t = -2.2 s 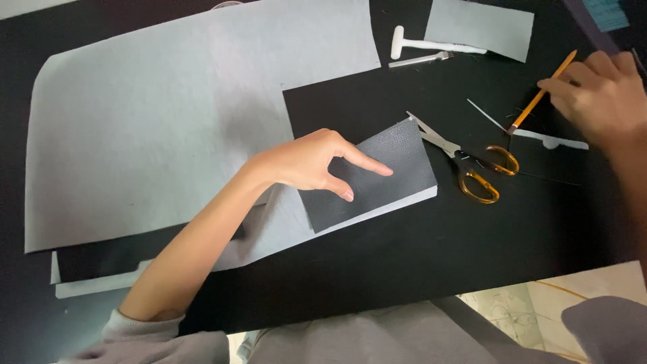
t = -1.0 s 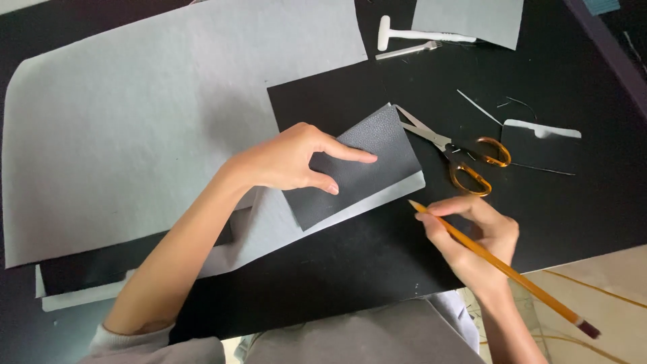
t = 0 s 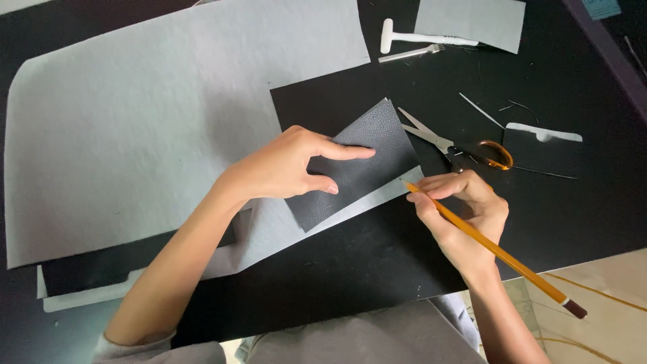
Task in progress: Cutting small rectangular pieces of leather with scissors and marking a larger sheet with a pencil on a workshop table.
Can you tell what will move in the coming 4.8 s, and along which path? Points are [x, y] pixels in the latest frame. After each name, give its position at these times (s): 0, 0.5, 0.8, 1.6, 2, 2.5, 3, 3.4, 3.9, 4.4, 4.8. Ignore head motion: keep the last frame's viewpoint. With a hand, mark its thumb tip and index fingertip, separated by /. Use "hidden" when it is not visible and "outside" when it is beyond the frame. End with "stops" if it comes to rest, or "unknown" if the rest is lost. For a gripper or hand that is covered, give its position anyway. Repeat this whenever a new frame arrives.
orange pencil: [493, 249] [482, 246] [484, 248] [494, 191] [474, 130] [469, 135] [461, 136] [461, 138] [459, 235] [372, 275] [373, 270]
black leather rectangle: [353, 167] [353, 168] [354, 170] [331, 166] [336, 169] [334, 168] [335, 171] [335, 171] [329, 150] [324, 146] [325, 145]
left hand: [333, 193]/[371, 159] [334, 191]/[371, 157] [333, 191]/[371, 159] [316, 186]/[345, 151] [318, 185]/[344, 152] [315, 180]/[337, 151] [313, 183]/[337, 160] [314, 183]/[335, 158] [313, 173]/[342, 131] [310, 174]/[336, 128] [309, 174]/[335, 132]
right hand: [411, 194]/[424, 196] [400, 192]/[415, 192] [405, 188]/[420, 189] [413, 158]/[417, 152] [399, 134]/[407, 147] [396, 133]/[404, 148] [393, 132]/[400, 146] [392, 133]/[401, 148] [382, 188]/[394, 189] [304, 232]/[316, 237] [305, 230]/[319, 234]

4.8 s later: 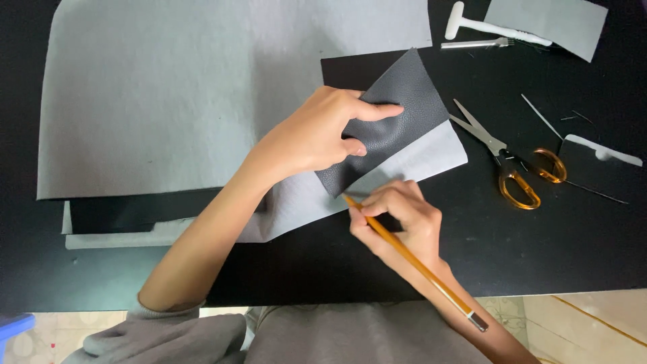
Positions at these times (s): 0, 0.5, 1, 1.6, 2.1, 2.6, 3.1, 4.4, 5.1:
orange pencil: [414, 262] [440, 263] [374, 236] [371, 230] [373, 230] [377, 230] [525, 144] [532, 187] [529, 185]
black leather rectangle: [382, 125] [380, 126] [380, 132] [375, 132] [374, 130] [374, 131] [389, 110] hidden [381, 26]
large grey-backed leather sheet: [303, 200] [303, 200] [303, 200] [303, 200] [303, 200] [303, 200] [303, 200] [356, 173] [354, 182]
left hand: [358, 154]/[396, 113] [358, 152]/[395, 112] [369, 157]/[398, 114] [367, 158]/[394, 117] [365, 154]/[391, 116] [363, 155]/[389, 116] [388, 131]/[383, 34] unknown
right hand: [347, 210]/[362, 216] [366, 208]/[380, 215] [322, 186]/[325, 180] [315, 180]/[322, 172] [322, 181]/[329, 180] [330, 185]/[332, 188] [461, 102]/[479, 93] [454, 152]/[492, 144] [469, 159]/[490, 143]

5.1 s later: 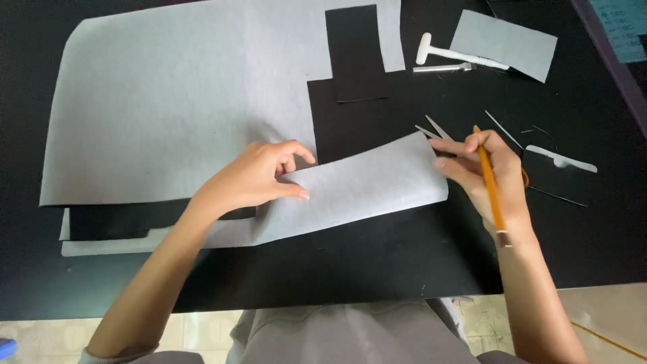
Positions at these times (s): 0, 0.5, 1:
orange pencil: [491, 186] [492, 180] [640, 157]
left hand: [306, 196]/[310, 164] [310, 189]/[307, 171] [381, 269]/[386, 214]
right hand: [439, 165]/[455, 150] [458, 151]/[481, 145] [632, 127]/outside

